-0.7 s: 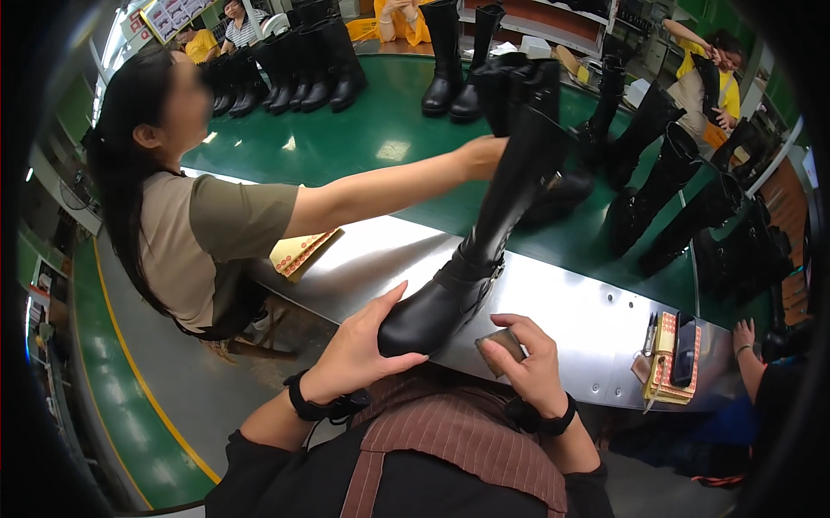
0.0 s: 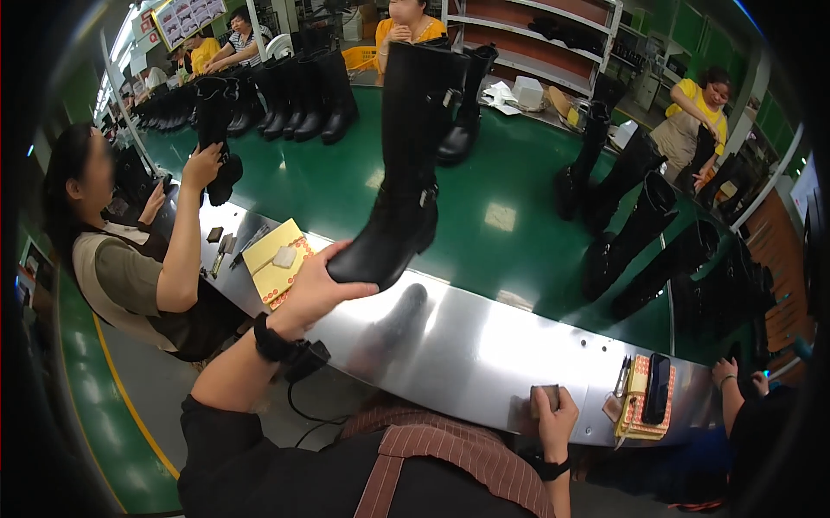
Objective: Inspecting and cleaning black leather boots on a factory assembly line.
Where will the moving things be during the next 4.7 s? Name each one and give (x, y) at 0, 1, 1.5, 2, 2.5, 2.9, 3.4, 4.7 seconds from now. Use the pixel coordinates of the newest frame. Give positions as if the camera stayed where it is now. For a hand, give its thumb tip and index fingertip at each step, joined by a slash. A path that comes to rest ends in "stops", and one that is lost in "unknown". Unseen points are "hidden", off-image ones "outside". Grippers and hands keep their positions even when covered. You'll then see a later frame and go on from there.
tall black leather boot: (406, 184) (364, 100) (362, 114) stops
tall black leather boot: (436, 105) (436, 105) (443, 100) (431, 138) (480, 267) (476, 270) (478, 267) (467, 275)
small brown cleaning pad: (545, 398) hidden hidden (544, 405) (438, 319) (426, 329) (436, 314) (436, 349)
left hand: (373, 292)/(359, 247) (362, 143)/(351, 131) (425, 157)/(404, 131) (393, 217)/(369, 192) (429, 353)/(400, 274) (429, 363)/(387, 277) (433, 366)/(382, 283) (433, 368)/(388, 275)
right hand: (539, 390)/(548, 403) (547, 415)/(555, 422) (541, 407)/(551, 411) (544, 399)/(551, 405) (433, 312)/(449, 319) (407, 335)/(436, 339) (416, 312)/(441, 317) (436, 356)/(447, 340)

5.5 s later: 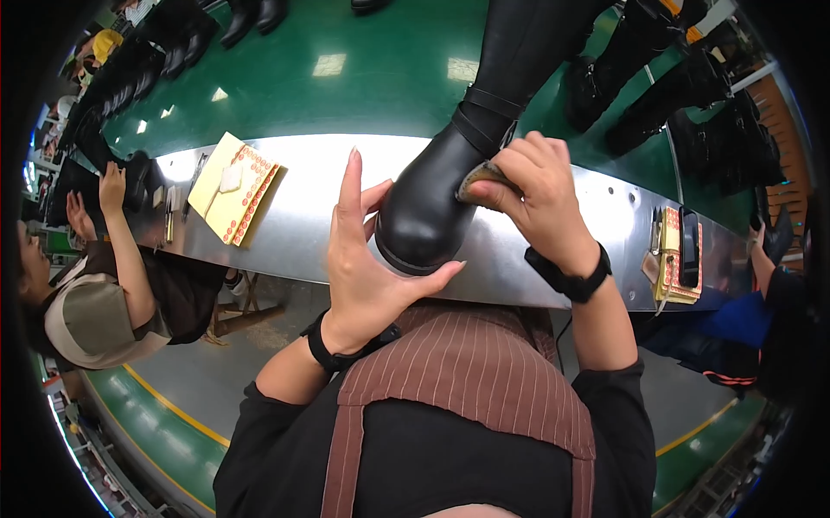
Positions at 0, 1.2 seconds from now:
tall black leather boot: (488, 114) (462, 105)
small brown cleaning pad: (480, 179) (573, 261)
left hand: (454, 264)/(349, 152) (426, 252)/(389, 169)
right hand: (457, 185)/(482, 177) (572, 249)/(584, 268)

